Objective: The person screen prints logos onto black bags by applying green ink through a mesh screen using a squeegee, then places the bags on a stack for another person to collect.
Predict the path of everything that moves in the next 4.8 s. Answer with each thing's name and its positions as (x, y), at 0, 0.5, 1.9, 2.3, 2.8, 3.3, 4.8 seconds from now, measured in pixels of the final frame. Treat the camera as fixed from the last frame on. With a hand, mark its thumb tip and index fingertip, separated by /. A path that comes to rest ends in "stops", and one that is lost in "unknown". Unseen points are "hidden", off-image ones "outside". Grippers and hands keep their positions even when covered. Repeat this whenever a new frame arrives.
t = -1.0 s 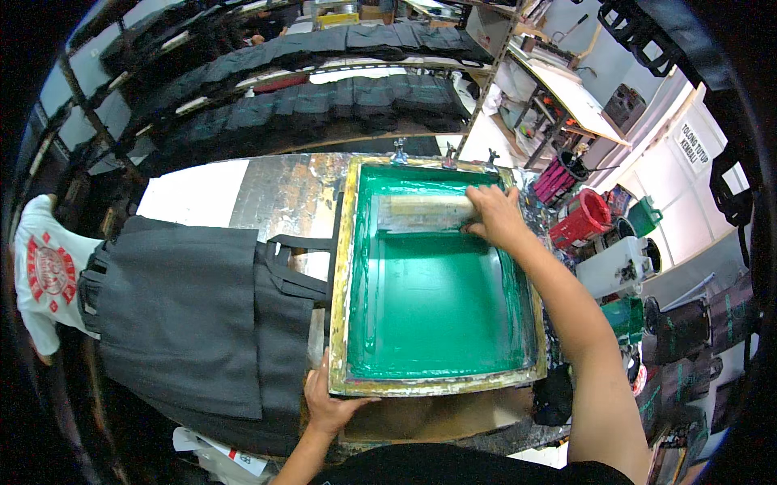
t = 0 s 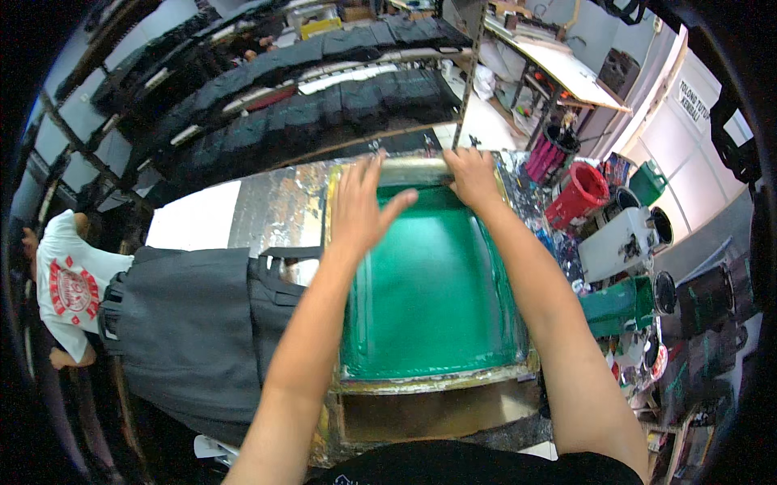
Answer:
wooden squeegee: (413, 171) (419, 214) (428, 358) (417, 189) (398, 144) (389, 166) (379, 168)
screen printing frame with green mesh: (427, 273) (427, 273) (427, 273) (442, 243) (442, 201) (433, 215) (439, 210)
black tote bag with green logo: hidden hidden hidden (462, 340) (454, 333) (232, 295) hidden
plain black tote bag: (188, 327) (188, 327) (188, 327) (188, 327) (188, 327) (188, 327) (167, 323)
left hand: (413, 199)/(382, 159) (410, 220)/(382, 215) (363, 385)/(305, 343) (341, 319)/(290, 283) (284, 282)/(285, 261) (133, 290)/(133, 272) (193, 354)/(189, 358)
right hand: (453, 182)/(447, 154) (455, 225)/(447, 199) (441, 376)/(477, 340) (447, 189)/(508, 172) (441, 139)/(495, 126) (448, 151)/(504, 149) (440, 153)/(495, 150)

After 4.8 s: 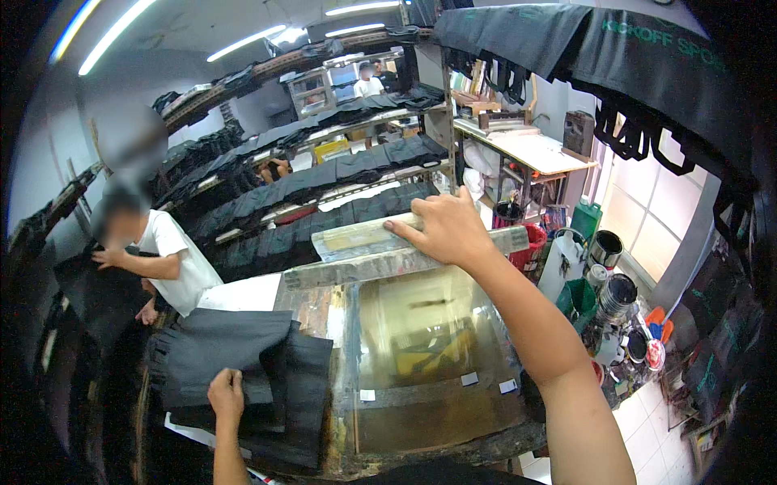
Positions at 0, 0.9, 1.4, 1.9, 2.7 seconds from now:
wooden squeegee: (370, 236) (375, 205) (371, 214) (368, 214) (413, 334)
screen printing frame with green mesh: (407, 261) (405, 242) (403, 246) (389, 251) (403, 313)
plain black tote bag: (225, 352) (418, 319) (413, 324) (409, 330) hidden
left hand: (243, 375)/(238, 379) (443, 406)/(434, 365) unknown
right hand: (392, 225)/(427, 223) (385, 193)/(419, 199) (385, 194)/(427, 201) (406, 202)/(420, 191) (448, 340)/(451, 311)

